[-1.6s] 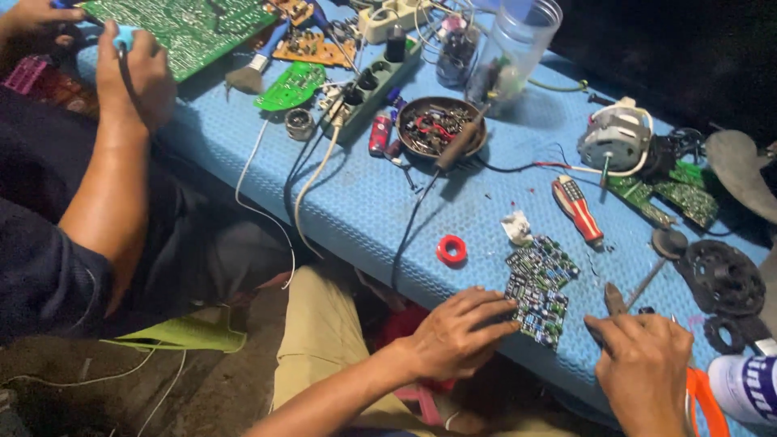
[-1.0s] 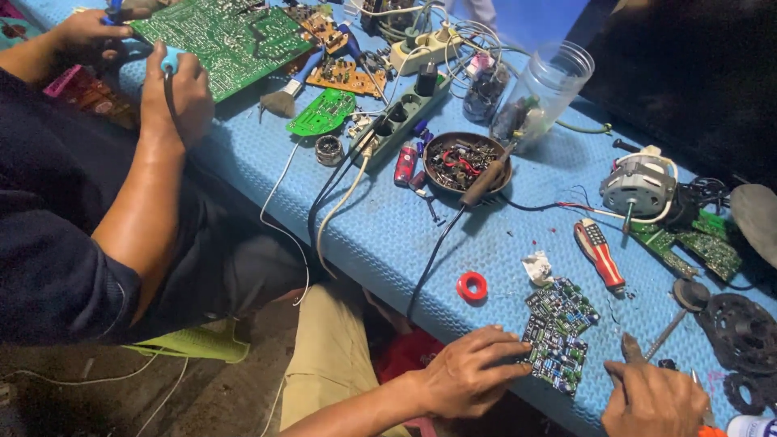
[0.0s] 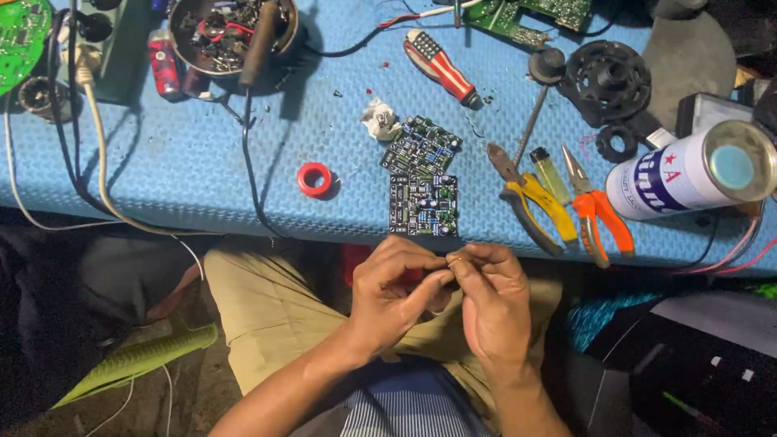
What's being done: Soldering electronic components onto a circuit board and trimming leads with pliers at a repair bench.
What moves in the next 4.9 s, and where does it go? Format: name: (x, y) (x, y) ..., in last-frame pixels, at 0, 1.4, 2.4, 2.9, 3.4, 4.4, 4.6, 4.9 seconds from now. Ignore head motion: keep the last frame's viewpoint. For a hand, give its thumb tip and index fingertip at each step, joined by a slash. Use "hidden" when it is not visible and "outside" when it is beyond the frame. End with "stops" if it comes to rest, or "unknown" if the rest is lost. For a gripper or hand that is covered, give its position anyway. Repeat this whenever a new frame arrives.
small circuit board with red underside: (422, 205) (422, 205) (422, 205) (422, 205) (435, 200) (435, 269) (437, 270) (442, 282)
left hand: (450, 274)/(442, 265) (444, 299)/(447, 297) (447, 292)/(444, 289) (441, 250)/(446, 235) (436, 226)/(451, 214) (423, 240)/(429, 235) (424, 242)/(432, 235) (438, 252)/(442, 238)
right hand: (459, 266)/(470, 253) (454, 295)/(454, 294) (459, 296)/(458, 289) (488, 238)/(490, 237) (486, 219)/(482, 220) (464, 244)/(469, 244) (465, 244)/(469, 246) (483, 235)/(482, 237)

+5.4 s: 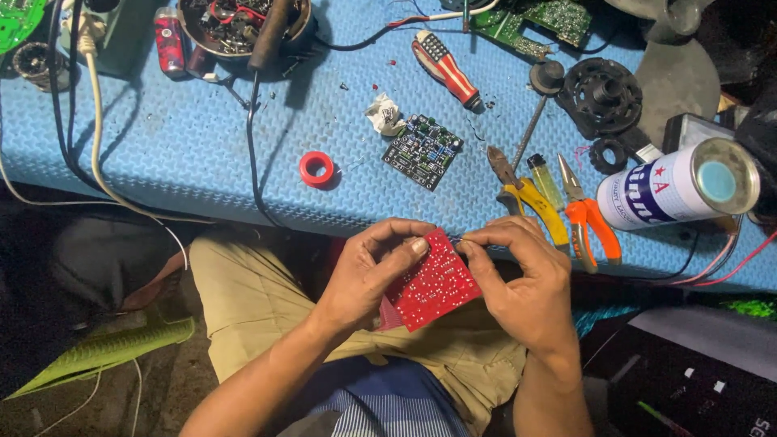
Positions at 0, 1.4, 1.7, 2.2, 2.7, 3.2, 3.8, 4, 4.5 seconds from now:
small circuit board with red underside: (431, 280) (429, 284) (424, 285) (431, 287) (431, 281) (447, 263) (446, 261) (451, 262) (444, 272)
left hand: (430, 252)/(435, 236) (426, 254)/(429, 236) (418, 249)/(427, 240) (424, 256)/(432, 246) (424, 260)/(429, 243) (418, 272)/(423, 281) (410, 276)/(420, 286) (424, 272)/(420, 266) (420, 263)/(413, 251)
right hand: (468, 241)/(470, 243) (467, 244)/(468, 244) (462, 259)/(463, 259) (475, 258)/(481, 256) (483, 265)/(485, 265) (499, 260)/(498, 260) (507, 270)/(507, 268) (507, 271)/(507, 269) (516, 271)/(516, 267)

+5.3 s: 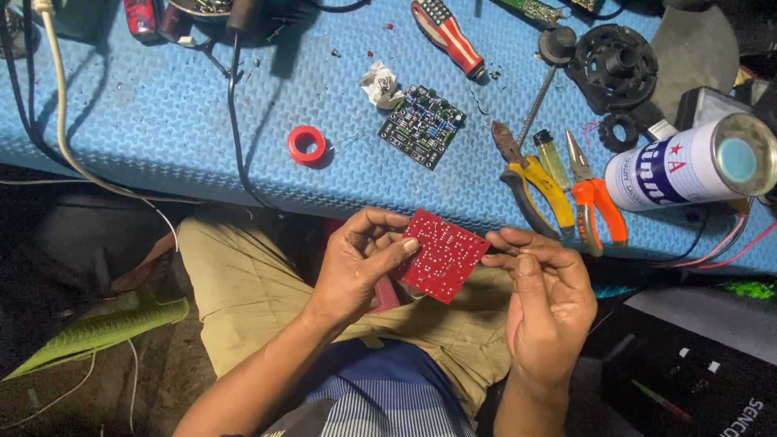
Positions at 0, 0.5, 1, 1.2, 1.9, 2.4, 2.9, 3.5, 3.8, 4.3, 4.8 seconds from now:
left hand: (413, 244)/(405, 227) (412, 244)/(407, 228) (406, 237)/(407, 224) (404, 232)/(409, 222) (399, 234)/(405, 220) (400, 235)/(405, 221) (402, 236)/(407, 220) (408, 238)/(407, 217) (408, 237)/(404, 216) (409, 241)/(406, 221) (414, 247)/(411, 226)
right hand: (523, 262)/(525, 254) (518, 261)/(518, 253) (518, 254)/(519, 248) (518, 251)/(520, 245) (514, 249)/(517, 241) (513, 251)/(516, 245) (515, 250)/(516, 244) (506, 245)/(507, 239) (503, 244)/(502, 240) (499, 250)/(503, 248) (493, 251)/(493, 249)

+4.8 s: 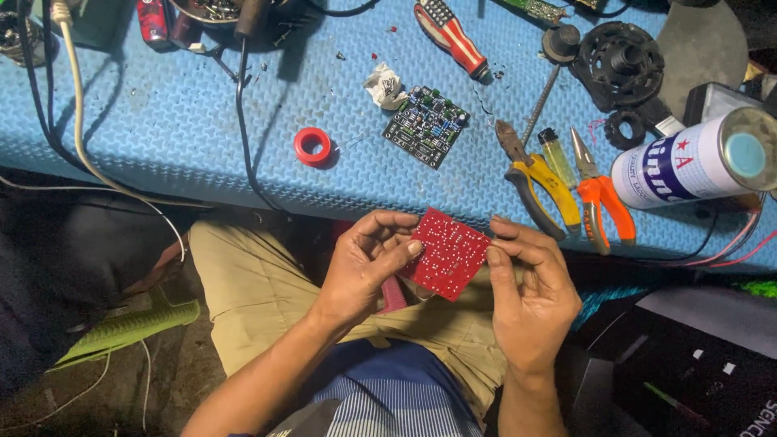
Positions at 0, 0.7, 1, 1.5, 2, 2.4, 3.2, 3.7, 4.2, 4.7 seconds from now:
small circuit board with red underside: (446, 254) (449, 249) (447, 265) (440, 270) (434, 273) (420, 262) (389, 267) (383, 281) (382, 288) (382, 291)
yellow-handled cutting pliers: (531, 171) (531, 171) (531, 171) (531, 171) (531, 171) (524, 162) (605, 206) (497, 276) (484, 277) (480, 279)
left hand: (417, 246)/(415, 224) (416, 252)/(418, 235) (421, 257)/(422, 233) (428, 260)/(429, 233) (412, 254)/(413, 231) (408, 239)/(409, 218) (391, 232)/(406, 220) (399, 247)/(415, 238) (404, 252)/(420, 248) (406, 254)/(422, 250)
right hand: (496, 248)/(497, 246) (494, 246)/(497, 246) (491, 243)/(493, 241) (477, 245)/(479, 243) (479, 181)/(478, 180) (494, 171)/(491, 165) (612, 229)/(602, 195) (507, 285)/(510, 283) (505, 275)/(511, 278) (501, 269)/(509, 275)

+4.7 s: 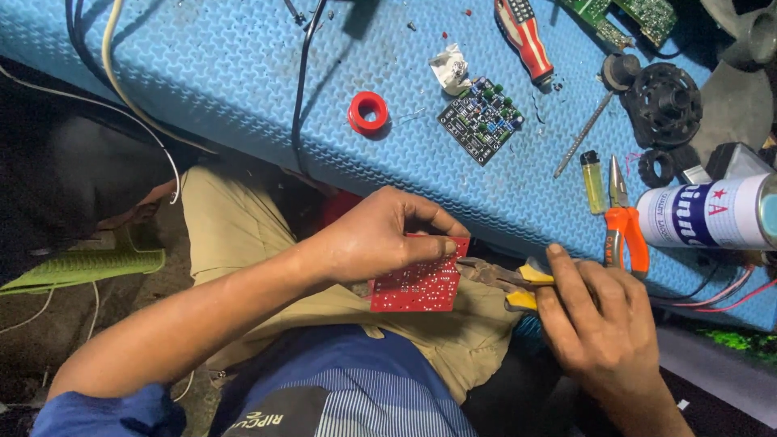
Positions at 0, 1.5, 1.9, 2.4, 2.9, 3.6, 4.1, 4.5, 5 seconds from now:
small circuit board with red underside: (418, 277) (426, 280) (424, 281) (439, 270) (467, 268) (468, 271) (464, 271) (461, 273) (455, 287)
yellow-handled cutting pliers: (516, 283) (522, 288) (516, 290) (576, 228) (565, 182) (573, 185) stops
left hand: (454, 244)/(466, 243) (461, 249)/(476, 251) (462, 252)/(473, 251) (448, 244)/(461, 229) (452, 260)/(464, 233) (458, 271)/(467, 244) (459, 272)/(469, 246) (458, 274)/(468, 246) (452, 274)/(465, 246)
right hand: (546, 277)/(549, 285) (546, 296)/(561, 310) (549, 304)/(560, 316) (556, 229)/(594, 248) (549, 197)/(576, 204) (476, 262)/(488, 258) (474, 263)/(483, 263) (474, 264)/(480, 263) (471, 268)/(475, 261)

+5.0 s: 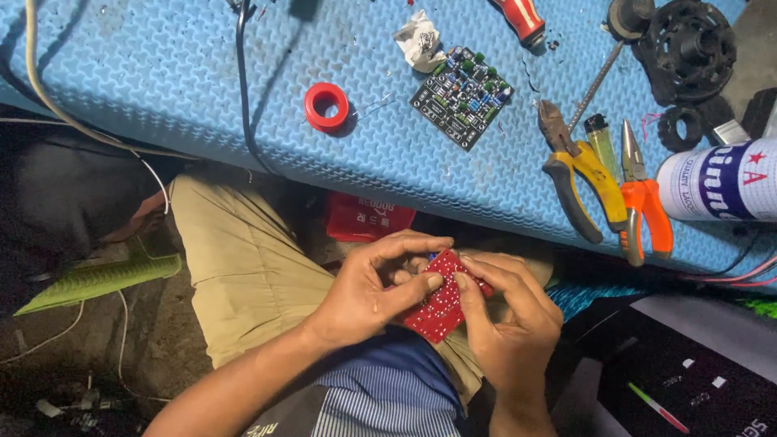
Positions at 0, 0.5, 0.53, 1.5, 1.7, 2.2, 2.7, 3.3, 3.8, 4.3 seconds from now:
small circuit board with red underside: (442, 295) (429, 289) (428, 288) (420, 289) (419, 288) (418, 285) (424, 280) (420, 287) stops
left hand: (439, 279)/(452, 247) (435, 280)/(445, 241) (435, 280)/(444, 242) (436, 282)/(443, 260) (435, 282)/(443, 260) (432, 277)/(441, 258) (434, 278)/(446, 251) (427, 280)/(441, 256) stops
right hand: (459, 272)/(462, 265) (463, 277)/(470, 267) (464, 278)/(471, 268) (457, 284)/(466, 279) (456, 284)/(464, 281) (449, 282)/(457, 279) (455, 275)/(462, 271) (453, 280)/(458, 279) stops

